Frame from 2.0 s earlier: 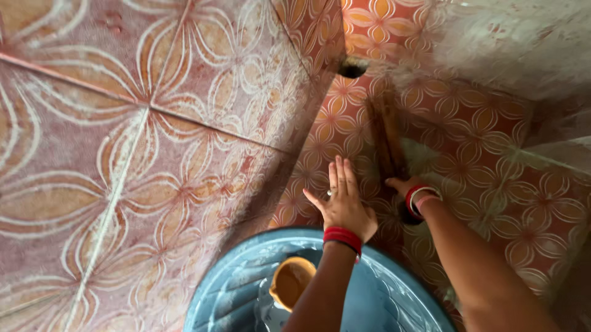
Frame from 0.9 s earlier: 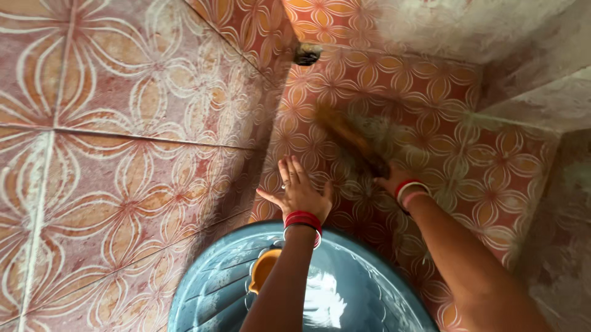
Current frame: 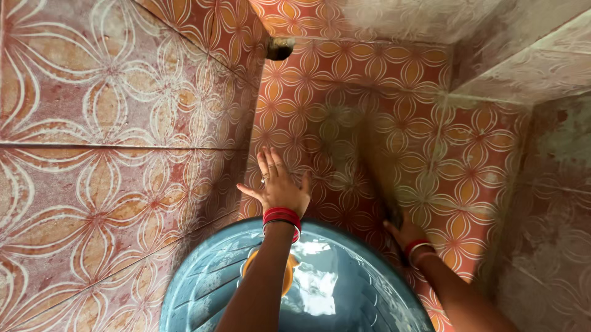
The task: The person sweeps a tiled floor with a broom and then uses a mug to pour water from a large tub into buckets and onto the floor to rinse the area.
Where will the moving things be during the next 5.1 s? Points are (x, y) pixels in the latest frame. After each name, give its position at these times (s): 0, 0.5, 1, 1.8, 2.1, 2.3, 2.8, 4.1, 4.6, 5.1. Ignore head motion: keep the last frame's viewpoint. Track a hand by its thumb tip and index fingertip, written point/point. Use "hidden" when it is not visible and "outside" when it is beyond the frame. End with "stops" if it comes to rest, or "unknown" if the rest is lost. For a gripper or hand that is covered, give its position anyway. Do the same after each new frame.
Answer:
brown stick broom: (380, 184) (393, 153) (348, 138) (330, 130) (352, 151) (366, 190) (403, 210) (427, 177) stops
orange plastic mug: (270, 270) (270, 270) (270, 270) (270, 270) (270, 270) (270, 270) (270, 270) (279, 269) (274, 311) outside
left hand: (307, 172)/(269, 149) (304, 176)/(272, 148) (305, 175)/(269, 148) (308, 181)/(263, 149) (304, 179)/(263, 147) (302, 184)/(274, 148) (300, 182)/(281, 153) (272, 308)/(252, 293) (243, 280)/(235, 260) (122, 176)/(88, 137)
right hand: (388, 223)/(406, 208) (400, 189)/(421, 188) (355, 160)/(373, 151) (334, 162)/(345, 149) (355, 186)/(363, 170) (392, 216)/(401, 197) (403, 250)/(421, 241) (296, 288)/(287, 268) (279, 331)/(280, 324) outside

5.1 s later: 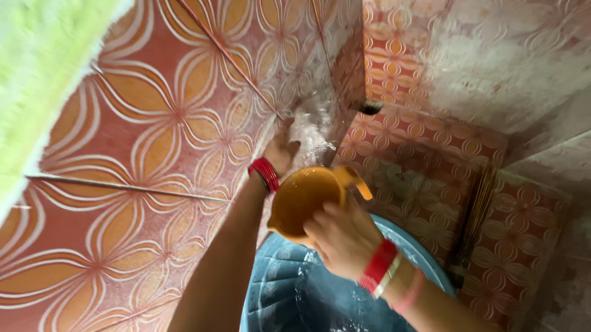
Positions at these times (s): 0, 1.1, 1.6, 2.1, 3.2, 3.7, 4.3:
brown stick broom: (473, 221) (473, 221) (473, 221) (469, 215) (327, 144) (327, 152) (327, 150)
orange plastic mug: (307, 205) (353, 244) (367, 250) stops
left hand: (293, 145)/(286, 119) (316, 144)/(311, 119) (386, 196)/(379, 170) (378, 202)/(362, 168) (375, 197)/(352, 166) stops
right hand: (316, 241)/(317, 235) (339, 252)/(349, 250) (414, 230)/(412, 220) (450, 253)/(460, 250) (316, 164)/(313, 169) (315, 159)/(313, 164) (310, 160)/(307, 167)

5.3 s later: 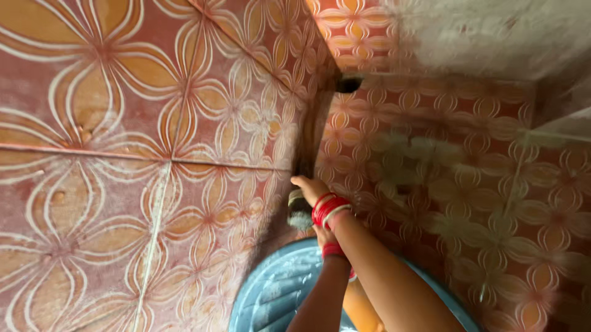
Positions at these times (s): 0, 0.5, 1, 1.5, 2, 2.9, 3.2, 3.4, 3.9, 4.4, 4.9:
brown stick broom: (310, 148) (302, 140) (465, 66) (351, 141) (386, 138) (409, 131) (394, 141) (397, 141) (372, 174) (416, 170) (469, 186)
left hand: (356, 223)/(345, 215) (369, 218)/(349, 207) (364, 224)/(327, 190) (361, 224)/(326, 190) (359, 225)/(325, 190) (365, 226)/(329, 189) (366, 225)/(331, 187) (363, 226)/(330, 189) (363, 226)/(330, 189) (367, 226)/(333, 189) (367, 226)/(335, 190)
right hand: (298, 181)/(298, 194) (305, 174)/(312, 172) (516, 96)/(534, 59) (354, 155)/(362, 158) (400, 167)/(405, 145) (424, 169)/(435, 146) (410, 177)/(418, 151) (408, 175)/(417, 153) (402, 204)/(403, 177) (426, 201)/(438, 175) (465, 217)/(483, 198)

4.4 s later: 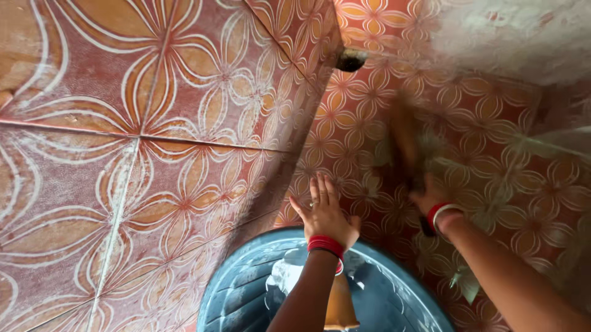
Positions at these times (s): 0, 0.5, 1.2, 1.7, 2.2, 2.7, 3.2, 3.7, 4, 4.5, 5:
brown stick broom: (409, 161) (457, 184) (495, 168) (523, 236) (522, 241) (514, 253) (517, 286) (495, 277) (486, 286) (436, 244) (436, 244)
left hand: (355, 219)/(325, 175) (355, 219)/(326, 177) (353, 216)/(326, 174) (351, 213)/(328, 174) (435, 262)/(427, 214) (432, 259)/(426, 211) (432, 255)/(424, 208) (429, 256)/(425, 209) (424, 254)/(422, 209) outside outside
right hand: (412, 193)/(428, 168) (447, 213)/(467, 195) (466, 199)/(485, 194) (486, 264)/(518, 255) (520, 278)/(549, 266) (509, 287)/(530, 274) (483, 309)/(508, 304) (471, 317)/(499, 302) (496, 308)/(525, 289) outside outside

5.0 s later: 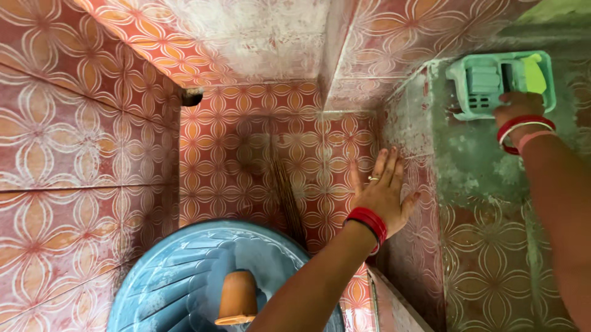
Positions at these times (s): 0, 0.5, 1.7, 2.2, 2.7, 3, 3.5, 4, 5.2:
brown stick broom: (290, 210) (290, 210) (290, 210) (290, 210) (290, 210) (290, 210) (290, 210) (308, 220) (412, 185)
orange plastic mug: (237, 297) (237, 297) (243, 291) (369, 287) (354, 249) (250, 290) (242, 276) (246, 281) (415, 108)
green soap tray with soaps: (501, 85) (513, 191) hidden (507, 198) stops
left hand: (416, 191)/(399, 156) (425, 217)/(403, 185) (224, 314)/(217, 310) (368, 180)/(381, 169) (331, 221)/(345, 188) (223, 275)/(229, 241) (221, 286)/(203, 258) (220, 283)/(205, 266) (427, 107)/(401, 111)
right hand: (498, 110)/(500, 103) (510, 208)/(537, 210) (258, 308)/(246, 304) (387, 262)/(386, 245) (350, 300)/(339, 284) (350, 249)/(354, 237) (316, 260)/(317, 255) (349, 252)/(350, 244) (374, 208)/(387, 213)

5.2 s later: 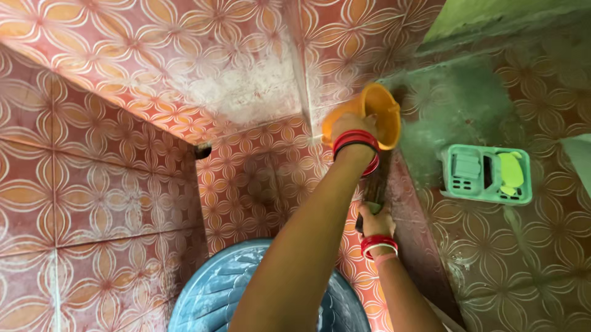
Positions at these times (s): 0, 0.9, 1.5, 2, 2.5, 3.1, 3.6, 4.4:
brown stick broom: (379, 175) (394, 198) (426, 150) (427, 151) (410, 157) (427, 149) (402, 170) (338, 208)
orange plastic mug: (365, 118) (398, 89) (391, 51) (414, 34) (349, 110) (319, 143) (333, 145) (283, 214)
left hand: (376, 115)/(360, 122) (390, 92)/(371, 108) (409, 96)/(397, 83) (435, 78)/(413, 68) (359, 123)/(335, 126) (322, 157)/(306, 160) (335, 161)/(320, 162) (279, 232)/(277, 232)
right hand: (362, 203)/(377, 207) (381, 263)/(409, 250) (399, 193)/(422, 191) (406, 205)/(420, 203) (388, 214)/(403, 207) (404, 188)/(412, 188) (380, 225)/(396, 219) (341, 258)/(356, 218)

